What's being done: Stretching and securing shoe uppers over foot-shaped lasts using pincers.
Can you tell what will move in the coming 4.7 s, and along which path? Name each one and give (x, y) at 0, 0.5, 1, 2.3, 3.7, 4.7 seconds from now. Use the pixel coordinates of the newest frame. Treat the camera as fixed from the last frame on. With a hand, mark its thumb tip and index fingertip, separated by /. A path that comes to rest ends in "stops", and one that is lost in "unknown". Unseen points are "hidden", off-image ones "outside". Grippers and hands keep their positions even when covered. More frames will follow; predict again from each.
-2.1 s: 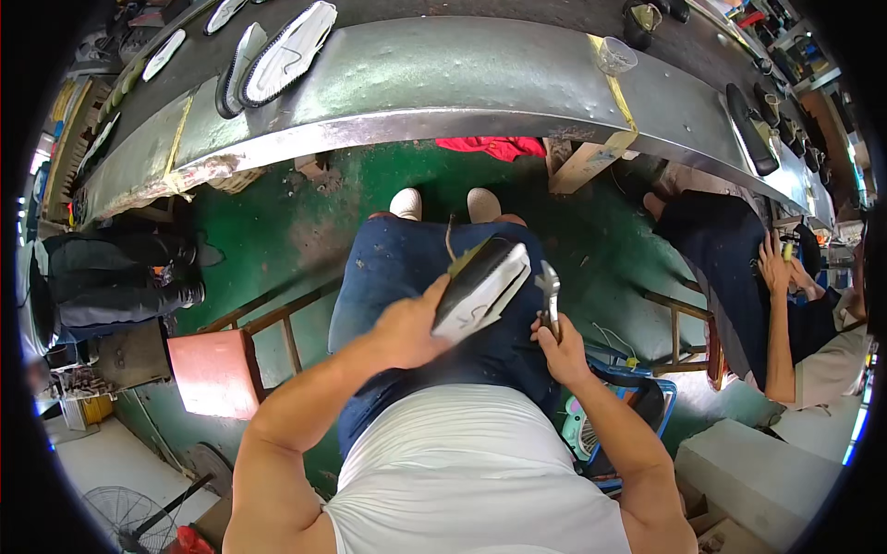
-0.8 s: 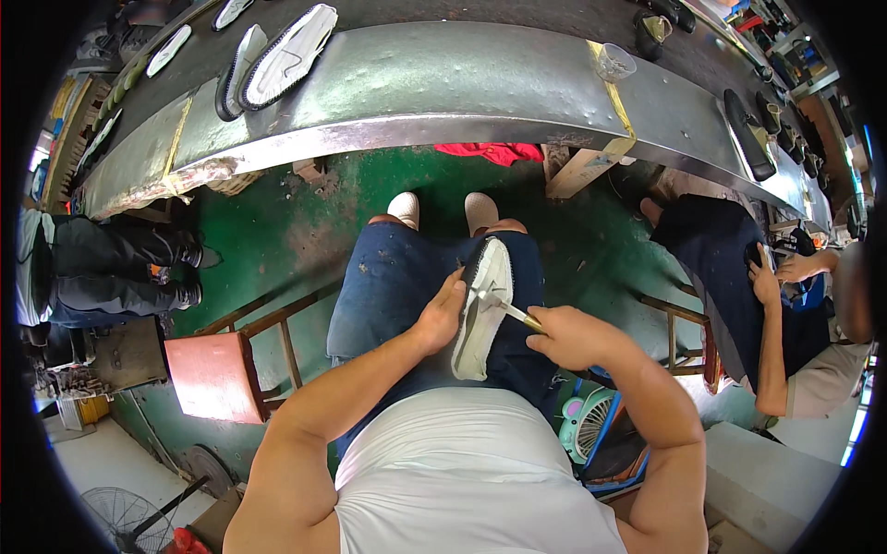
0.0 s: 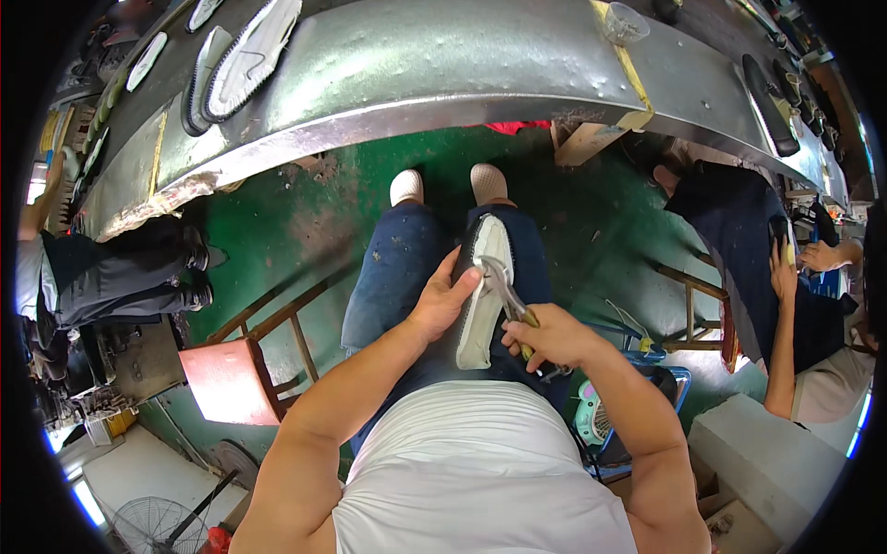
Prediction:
metal lasting pincers: (507, 298) (536, 294) (536, 296) (537, 344) (545, 277) (506, 256)
black loafer on a last: (484, 292) (486, 293) (483, 294) (490, 297) outside outside
black loafer on a last: (251, 58) (251, 58) (251, 58) (251, 58) (251, 58) (459, 320)
left hand: (476, 267)/(466, 248) (492, 269)/(475, 256) (497, 275)/(473, 253) (483, 337)/(451, 278) outside (447, 306)/(467, 227)
right hand: (505, 329)/(515, 339) (542, 317)/(536, 330) (549, 320)/(556, 327) (551, 368)/(558, 378) (551, 291)/(537, 307) (484, 321)/(498, 276)

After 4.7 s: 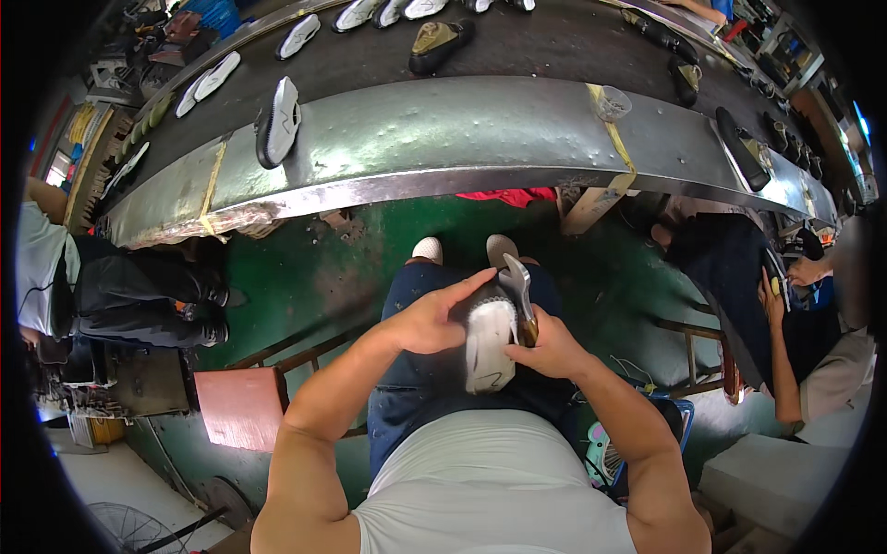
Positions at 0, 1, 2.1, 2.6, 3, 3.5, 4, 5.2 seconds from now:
metal lasting pincers: (521, 295) (518, 285) (514, 309) (558, 345) (546, 324) (541, 296) (538, 308) (516, 362)
black loafer on a last: (488, 337) (507, 331) (486, 332) (495, 321) (510, 356) (504, 333) (495, 328) (508, 330)
left hand: (474, 334)/(491, 269) (516, 323)/(519, 271) (486, 292)/(492, 264) (497, 314)/(483, 264) (512, 399)/(508, 325) (496, 363)/(482, 304) (474, 312)/(473, 313) (499, 381)/(472, 325)
right hand: (505, 349)/(515, 314) (536, 308)/(530, 280) (511, 332)/(519, 330) (552, 368)/(552, 350) (522, 351)/(524, 333) (530, 322)/(528, 314) (510, 346)/(521, 331) (536, 381)/(537, 369)

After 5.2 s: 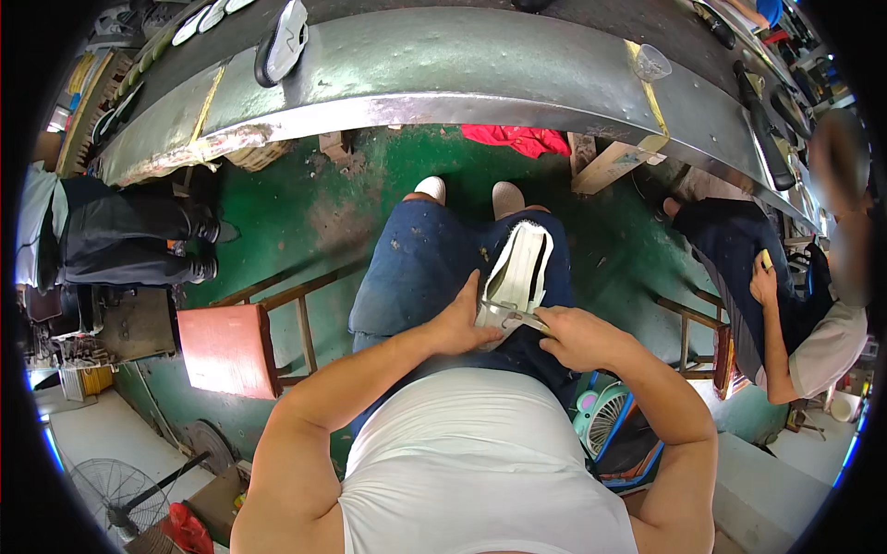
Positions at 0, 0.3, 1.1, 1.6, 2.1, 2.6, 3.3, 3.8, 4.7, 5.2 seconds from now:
metal lasting pincers: (518, 317) (517, 319) (551, 293) (539, 266) (549, 296) (567, 299) (518, 287) (539, 309) (536, 318) (531, 333)
black loafer on a last: (514, 281) (509, 285) (521, 271) (514, 277) (509, 275) (504, 280) (497, 285) (512, 288) (504, 286) (515, 287)
left hand: (496, 335)/(473, 272) (473, 274)/(473, 271) (503, 295)/(520, 264) (494, 308)/(500, 272) (482, 323)/(480, 260) (537, 241)/(522, 214) (476, 262)/(496, 266) (515, 271)/(511, 249) (517, 271)/(509, 259) (503, 311)/(487, 267)
right hand: (538, 341)/(539, 327) (536, 347)/(538, 336) (565, 327)/(570, 320) (542, 284)/(555, 288) (544, 329)/(547, 317) (562, 331)/(561, 321) (530, 316)/(542, 313) (547, 331)/(529, 339) (551, 349)/(563, 353) (548, 348)/(555, 355)

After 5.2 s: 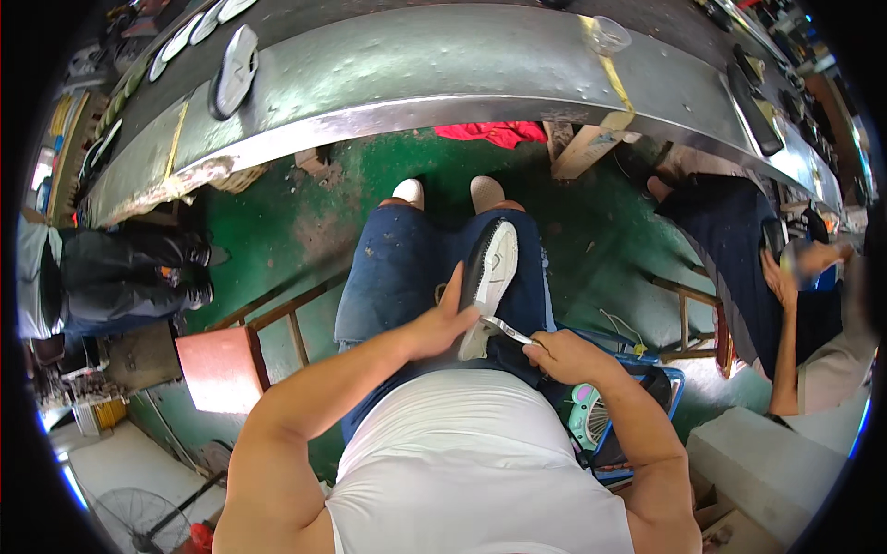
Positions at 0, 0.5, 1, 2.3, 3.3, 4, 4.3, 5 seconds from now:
metal lasting pincers: (509, 331) (499, 306) (533, 299) (532, 266) (526, 297) (526, 280) (511, 285) (498, 268)
black loafer on a last: (486, 287) (492, 280) (455, 177) outside stops
black loafer on a last: hidden hidden outside outside (374, 25) (422, 199) (444, 288) (451, 291)
left hand: (476, 312)/(459, 267) (480, 318)/(453, 265) (420, 216)/(419, 168) outside (337, 89)/(315, 42) (431, 156)/(424, 112) (449, 247)/(442, 198) (454, 244)/(460, 214)
right hand: (525, 346)/(536, 351) (514, 328)/(520, 316) (543, 317)/(531, 330) (542, 249)/(523, 266) (538, 306)/(517, 323) (530, 300)/(522, 311) (518, 324)/(512, 312) (501, 303)/(503, 296)

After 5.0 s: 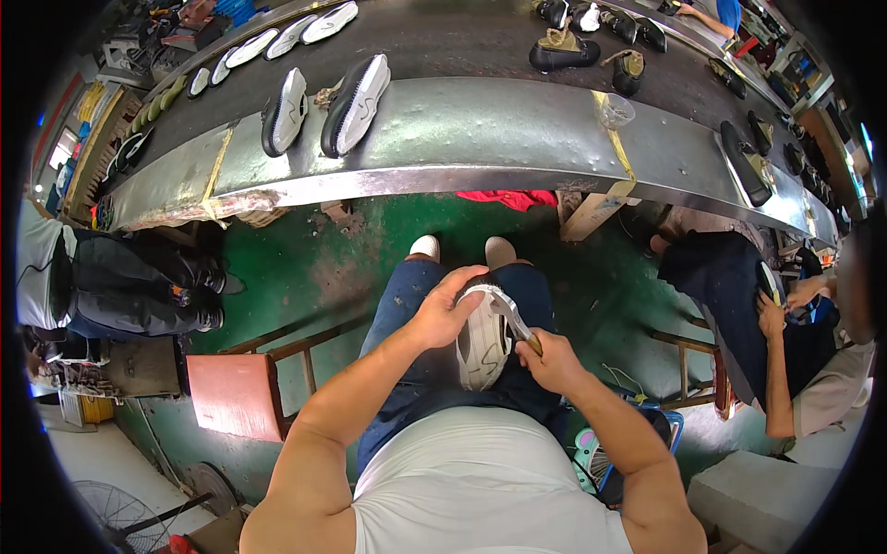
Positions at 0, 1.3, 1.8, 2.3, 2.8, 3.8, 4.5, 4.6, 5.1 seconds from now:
metal lasting pincers: (516, 320) (537, 309) (515, 356) (509, 354) (534, 338) (515, 340) (546, 333) (533, 338) (505, 342)
black loafer on a last: (482, 334) (497, 331) (502, 325) (492, 317) (506, 314) (501, 319) (482, 330) (492, 328) (485, 333)
left hand: (479, 297)/(485, 271) (475, 347)/(487, 300) (484, 377)/(467, 320) (460, 319)/(462, 311) (489, 339)/(500, 308) (487, 364)/(471, 312) (499, 262)/(491, 284) (475, 284)/(493, 298) (463, 316)/(473, 309)
right hand: (517, 351)/(518, 345) (521, 347)/(538, 323) (537, 369)/(534, 344) (529, 380)/(528, 352) (553, 354)/(556, 343) (523, 356)/(532, 354) (546, 368)/(545, 361) (547, 370)/(546, 359) (522, 369)/(533, 362)

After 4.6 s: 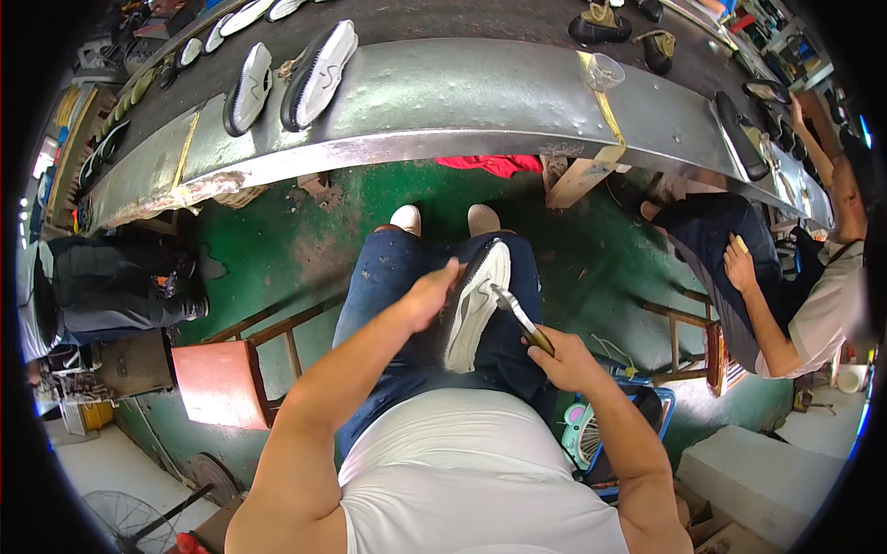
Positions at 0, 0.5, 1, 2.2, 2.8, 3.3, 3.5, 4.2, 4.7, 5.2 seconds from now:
metal lasting pincers: (518, 313) (488, 317) (505, 318) (492, 353) (510, 300) (524, 309) (523, 309) (523, 302) (526, 307) (489, 321)
black loafer on a last: (473, 305) (466, 311) (474, 305) (471, 308) (475, 310) (465, 303) (457, 219) (433, 2) (430, 10) (430, 10)
black loafer on a last: (319, 75) (319, 75) (319, 75) (319, 75) (319, 75) (319, 75) (319, 75) (319, 75) (332, 126) (444, 311)
left hand: (455, 256)/(476, 270) (443, 291)/(454, 282) (472, 288)/(463, 271) (478, 300)/(471, 285) (468, 337)/(445, 296) (461, 326)/(451, 288) (435, 248)/(435, 210) (387, 22)/(402, 7) (335, 51)/(343, 53) (442, 279)/(439, 235)
right hand: (533, 348)/(532, 336) (506, 347)/(518, 339) (516, 345)/(501, 345) (511, 371)/(520, 358) (523, 330)/(525, 345) (534, 320)/(519, 337) (533, 317)/(515, 335) (535, 308)/(513, 328) (538, 315)/(517, 334) (499, 360)/(495, 343)

